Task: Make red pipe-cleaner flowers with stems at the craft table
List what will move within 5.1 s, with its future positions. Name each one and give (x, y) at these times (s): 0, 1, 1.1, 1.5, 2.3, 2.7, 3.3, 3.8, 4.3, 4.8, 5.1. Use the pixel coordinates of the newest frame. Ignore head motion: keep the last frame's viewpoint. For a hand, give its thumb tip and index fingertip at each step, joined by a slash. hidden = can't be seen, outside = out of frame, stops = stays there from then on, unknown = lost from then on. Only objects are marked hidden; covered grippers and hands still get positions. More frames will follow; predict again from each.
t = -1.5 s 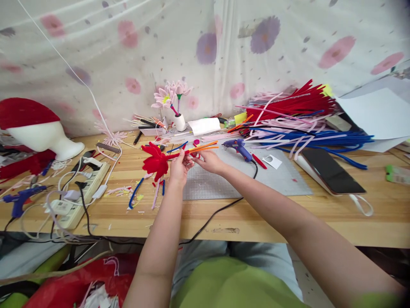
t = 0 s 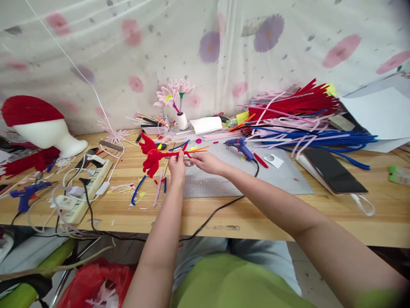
left hand: (184, 149)/(183, 158) (188, 152)/(185, 159) (191, 153)/(188, 159) (183, 151)/(183, 160) (181, 152)/(181, 161) (185, 155)/(184, 160) (184, 153)/(185, 159) (191, 150)/(191, 154) (192, 153)/(190, 158) (195, 154)/(193, 157) (188, 152)/(187, 157)
right hand: (190, 160)/(191, 166) (195, 148)/(197, 152) (197, 150)/(199, 155) (194, 162)/(195, 170) (192, 164)/(194, 171) (196, 153)/(199, 159) (194, 148)/(195, 158) (196, 150)/(195, 163) (195, 166)/(194, 169) (199, 151)/(201, 156) (193, 167)/(195, 174)

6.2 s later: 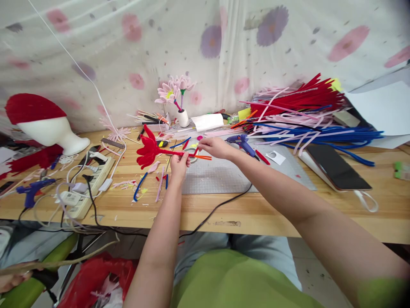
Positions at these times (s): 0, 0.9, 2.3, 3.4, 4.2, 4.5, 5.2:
red pipe-cleaner flower with stem: (156, 151) (159, 151) (160, 148) (164, 146) (167, 145) (186, 129) (165, 141)
left hand: (189, 150)/(186, 154) (190, 151)/(187, 156) (189, 152)/(186, 156) (187, 145)/(196, 155) (193, 149)/(193, 151) (184, 142)/(187, 142) (170, 147)/(170, 150)
right hand: (198, 147)/(200, 152) (198, 152)/(201, 158) (200, 152)/(202, 156) (198, 158)/(199, 162) (199, 156)/(197, 158) (195, 153)/(194, 144) (209, 157)/(206, 155)

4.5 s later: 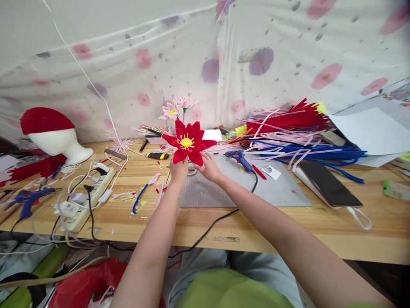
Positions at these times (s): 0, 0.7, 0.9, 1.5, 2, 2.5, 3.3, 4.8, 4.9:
red pipe-cleaner flower with stem: (188, 144) (167, 154) (153, 147) (172, 153) (162, 168) (159, 178) (161, 167) (156, 166) (159, 161)
left hand: (186, 156)/(188, 156) (172, 160)/(172, 163) (173, 153)/(170, 154) (188, 159)/(184, 159) (196, 164)/(190, 165) (194, 162)/(189, 167) (199, 167)/(192, 168) (196, 163)/(187, 164) (199, 164)/(189, 164)
right hand: (195, 167)/(194, 158) (209, 171)/(206, 168) (208, 169)/(205, 166) (197, 175)/(194, 175) (199, 169)/(200, 175) (198, 174)/(198, 178) (205, 159)/(207, 158) (203, 162)/(207, 166) (204, 155)/(207, 159)

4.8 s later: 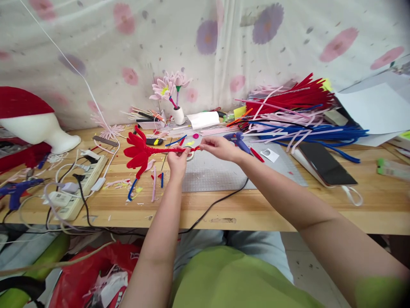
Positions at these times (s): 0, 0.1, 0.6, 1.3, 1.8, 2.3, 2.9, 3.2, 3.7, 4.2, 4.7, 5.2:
red pipe-cleaner flower with stem: (147, 151) (151, 146) (146, 150) (147, 145) (144, 154) (149, 147) (149, 146) (143, 159) (147, 158) (148, 149) (148, 147) (146, 156)
left hand: (192, 147)/(182, 149) (194, 148)/(184, 149) (189, 146)/(180, 148) (189, 144)/(179, 145) (187, 146)/(178, 149) (188, 148)/(179, 149) (188, 151)/(178, 151) (184, 147)/(174, 151) (186, 151)/(179, 152) (190, 153)/(180, 152) (203, 153)/(197, 149) (199, 151)/(197, 151)
right hand: (199, 146)/(203, 150) (200, 138)/(203, 142) (196, 152)/(200, 158) (196, 148)/(200, 152) (196, 156)/(198, 162) (197, 153)/(199, 158) (197, 151)/(200, 154) (195, 155)/(194, 158) (195, 157)/(196, 161) (199, 154)/(200, 157) (199, 158)/(201, 160) (201, 158)/(203, 162)

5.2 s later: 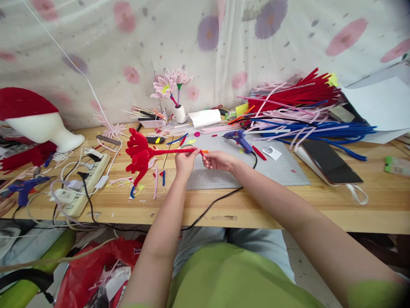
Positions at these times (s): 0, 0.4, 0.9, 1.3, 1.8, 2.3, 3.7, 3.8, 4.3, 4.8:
red pipe-cleaner flower with stem: (147, 154) (151, 152) (152, 148) (146, 147) (153, 155) (154, 153) (145, 140) (146, 138) (149, 149) (148, 148)
left hand: (201, 149)/(198, 149) (198, 149)/(196, 149) (197, 147)/(194, 147) (196, 146)/(194, 147) (195, 144)/(193, 148) (195, 141)/(192, 147) (197, 144)/(196, 146) (198, 145)/(196, 147) (195, 143)/(196, 149) (195, 143)/(194, 154)
right hand: (202, 155)/(204, 159) (202, 149)/(203, 155) (199, 152)/(202, 155) (198, 150)/(197, 155) (199, 153)/(199, 147) (195, 148)/(197, 146) (198, 149)/(201, 151) stops

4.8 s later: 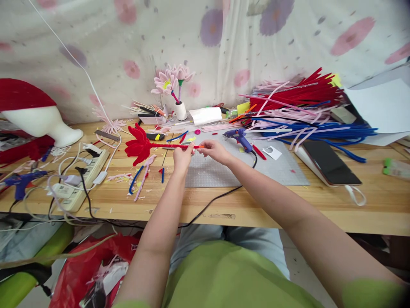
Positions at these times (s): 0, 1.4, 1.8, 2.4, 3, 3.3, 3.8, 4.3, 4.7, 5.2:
red pipe-cleaner flower with stem: (147, 145) (145, 156) (146, 159) (148, 163) stops
blue hot glue gun: (239, 138) (239, 138) (239, 138) (237, 135) (215, 149) (213, 149) (213, 149) (214, 149) (214, 148) (235, 133)
right hand: (197, 149)/(199, 150) (197, 154)/(200, 153) (219, 152)/(223, 151) (232, 141)/(237, 141) (211, 154)/(212, 151) (210, 154)/(211, 152) (210, 154)/(211, 152) (210, 154)/(212, 152) (211, 155)/(212, 151) (228, 138)/(232, 140)

